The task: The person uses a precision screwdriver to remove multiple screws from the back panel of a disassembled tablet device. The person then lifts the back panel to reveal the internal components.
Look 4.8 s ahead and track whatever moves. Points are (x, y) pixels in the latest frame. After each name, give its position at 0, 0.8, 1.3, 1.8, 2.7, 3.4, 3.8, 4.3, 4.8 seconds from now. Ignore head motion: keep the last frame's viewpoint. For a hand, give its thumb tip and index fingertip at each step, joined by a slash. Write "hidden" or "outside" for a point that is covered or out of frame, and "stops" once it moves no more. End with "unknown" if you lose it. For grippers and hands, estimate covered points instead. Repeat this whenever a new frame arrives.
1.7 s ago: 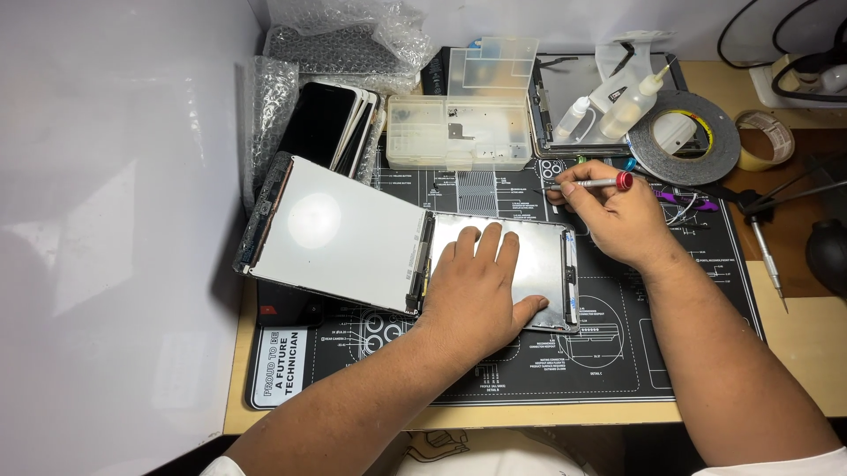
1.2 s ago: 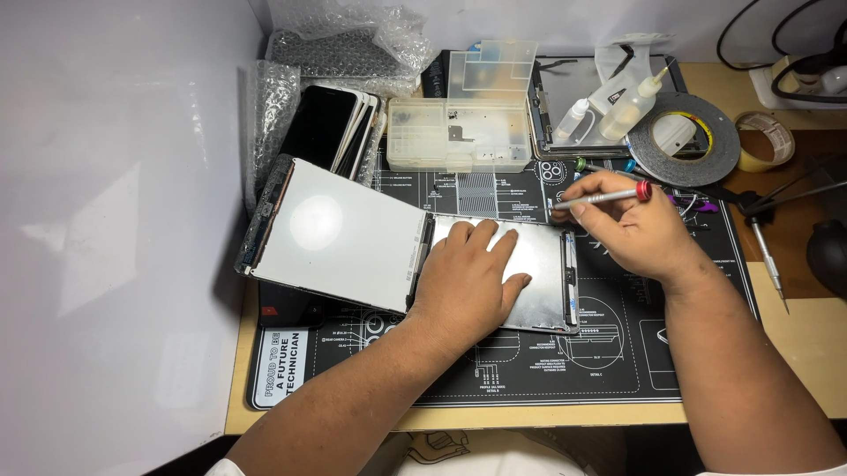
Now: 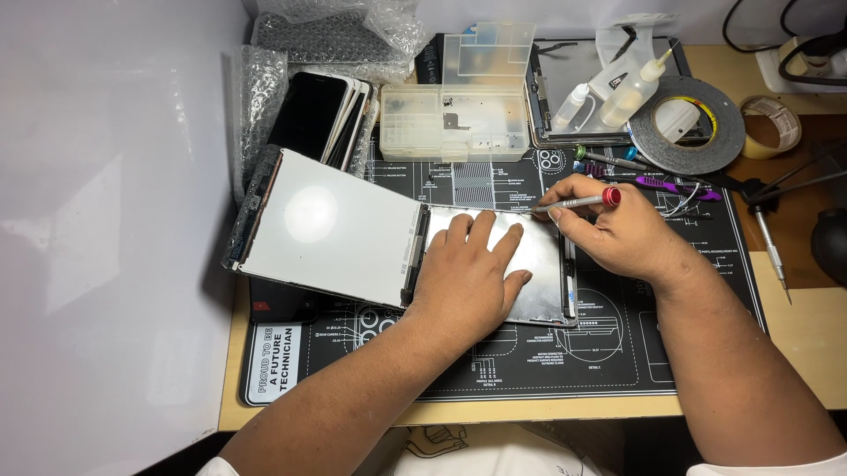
silver precision screwdriver with red cap: (576, 202) (575, 203) (568, 200) (543, 175) (530, 183) hidden hidden (593, 170) (600, 134)
left hand: (521, 269)/(513, 231) (520, 269)/(513, 231) (523, 268)/(513, 231) (536, 278)/(518, 229) (539, 285)/(516, 231) (542, 285)/(518, 230) (541, 282)/(519, 227) (545, 283)/(520, 216) (554, 292)/(518, 229)
right hand: (557, 212)/(546, 209) (558, 214)/(545, 209) (550, 211)/(543, 207) (534, 202)/(568, 106) (516, 196)/(539, 190) (521, 190)/(541, 192) (521, 189)/(546, 186) (594, 176)/(588, 160) (572, 149)/(563, 149)

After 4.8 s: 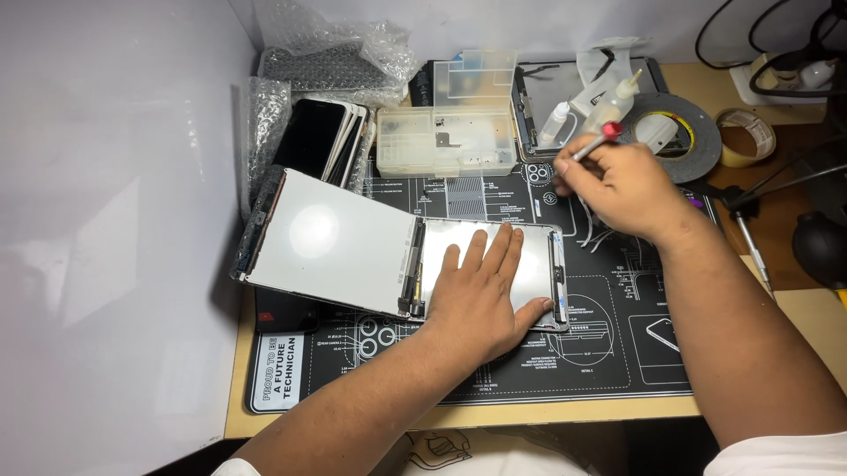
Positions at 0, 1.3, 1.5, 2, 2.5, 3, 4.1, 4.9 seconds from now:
silver precision screwdriver with red cap: (588, 148) (535, 140) (549, 141) (566, 154) (579, 149) (566, 175) (556, 183) (558, 185)
left hand: (550, 296)/(515, 239) (534, 306)/(512, 244) (530, 307)/(510, 246) (528, 306)/(508, 246) (529, 305)/(512, 245) (526, 304)/(510, 245) (502, 241)/(497, 217) (499, 236)/(500, 236)
right hand: (563, 163)/(554, 162) (519, 154)/(513, 149) (530, 151)/(523, 145) (541, 169)/(536, 171) (557, 156)/(554, 154) (538, 192)/(533, 185) (531, 196)/(524, 197) (531, 197)/(523, 198)

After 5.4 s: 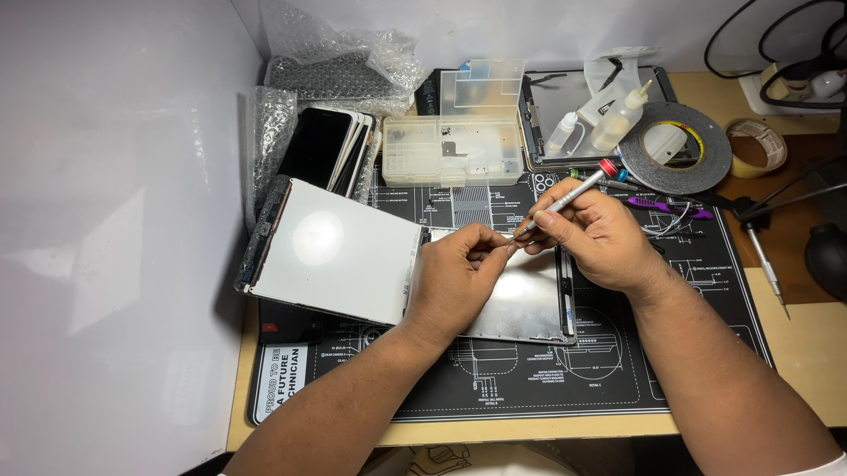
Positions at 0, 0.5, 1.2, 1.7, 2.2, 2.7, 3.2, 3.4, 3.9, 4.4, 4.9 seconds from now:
silver precision screwdriver with red cap: (566, 200) (576, 195) (526, 218) (521, 220) (494, 204) (481, 207) hidden hidden hidden hidden (562, 188)
left hand: (507, 246)/(507, 246) (501, 259)/(498, 244) (467, 286)/(473, 253) (470, 289)/(472, 253) (477, 292)/(471, 252) (511, 304)/(472, 254) (517, 311)/(471, 256) (521, 312)/(468, 254) (523, 313)/(469, 254) (521, 313)/(471, 256) (527, 312)/(472, 245)
right hand: (534, 214)/(528, 211) (543, 207)/(536, 205) (505, 227)/(500, 222) (502, 229)/(497, 226) (475, 223)/(476, 214) (486, 208)/(470, 184) (490, 210)/(483, 206) (474, 202)/(496, 199) (471, 209)/(490, 203) (467, 210)/(492, 214) (544, 200)/(544, 192)

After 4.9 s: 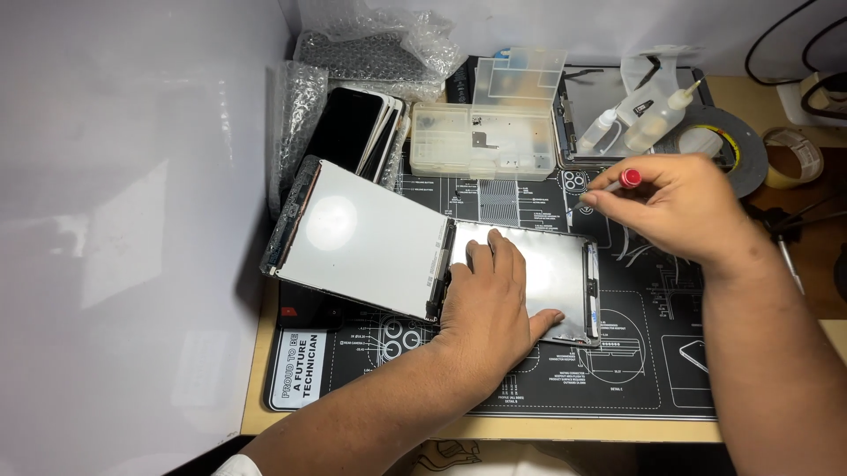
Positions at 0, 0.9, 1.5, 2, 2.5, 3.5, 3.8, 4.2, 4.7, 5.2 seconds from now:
silver precision screwdriver with red cap: (610, 188) (601, 197) (625, 204) (610, 212) (608, 214) (624, 211) (585, 218) (537, 219) (529, 220) (491, 199)
left hand: (558, 312)/(506, 240) (564, 313)/(507, 253) (531, 257)/(514, 231) (540, 243)/(539, 239) (538, 242)/(537, 240) (535, 258)/(528, 241) (533, 304)/(520, 253) (525, 315)/(516, 272) (533, 317)/(514, 273) (533, 321)/(513, 285)
right hand: (590, 198)/(589, 190) (569, 197)/(566, 199) (589, 204)/(574, 211) (583, 211)/(565, 220) (579, 214)/(564, 220) (587, 213)/(572, 218) (553, 224)/(548, 218) (512, 228)/(515, 225) (506, 232)/(514, 225) (485, 226)/(498, 141)

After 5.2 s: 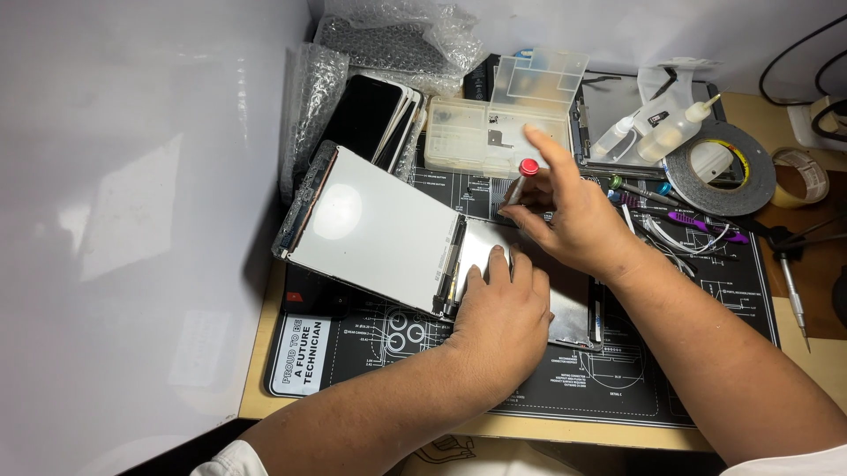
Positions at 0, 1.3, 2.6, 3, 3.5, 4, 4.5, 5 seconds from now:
silver precision screwdriver with red cap: (517, 189) (510, 200) (614, 214) (597, 213) (629, 195) (636, 196) (633, 212) (637, 216)
left hand: (548, 315)/(530, 278) (540, 311)/(521, 278) (565, 311)/(532, 238) (570, 311)/(530, 245) (572, 314)/(531, 247) (564, 313)/(532, 246) (565, 252)/(561, 236) (563, 250)/(555, 243)
right hand: (508, 216)/(531, 131) (515, 202)/(526, 192) (597, 221)/(607, 220) (582, 212)/(570, 218) (596, 206)/(601, 192) (605, 204)/(610, 191) (610, 212)/(609, 208) (611, 217)/(609, 214)

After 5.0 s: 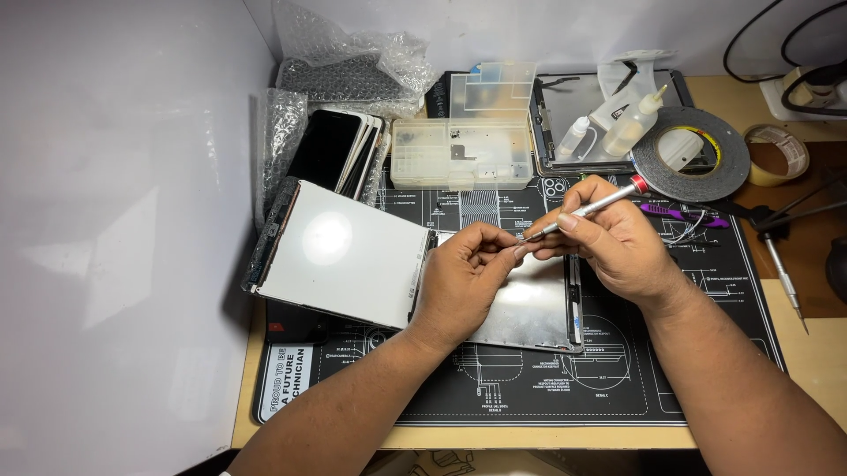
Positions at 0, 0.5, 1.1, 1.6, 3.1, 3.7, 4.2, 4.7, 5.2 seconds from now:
silver precision screwdriver with red cap: (588, 210) (586, 211) (601, 211) (597, 210) (590, 229) (677, 255) (652, 276) (628, 295) hidden
left hand: (521, 251)/(515, 245) (521, 252)/(514, 245) (534, 301)/(538, 263) (536, 302)/(536, 261) (538, 307)/(540, 264) (549, 307)/(543, 251) (551, 308)/(544, 252) (544, 305)/(541, 257) (543, 306)/(540, 258)
right hand: (562, 215)/(563, 211) (559, 218)/(562, 213) (573, 223)/(575, 218) (574, 221)/(576, 219) (565, 233)/(563, 232) (670, 254)/(653, 243) (613, 288)/(603, 269) (618, 214)/(622, 210) (596, 262)/(586, 254)

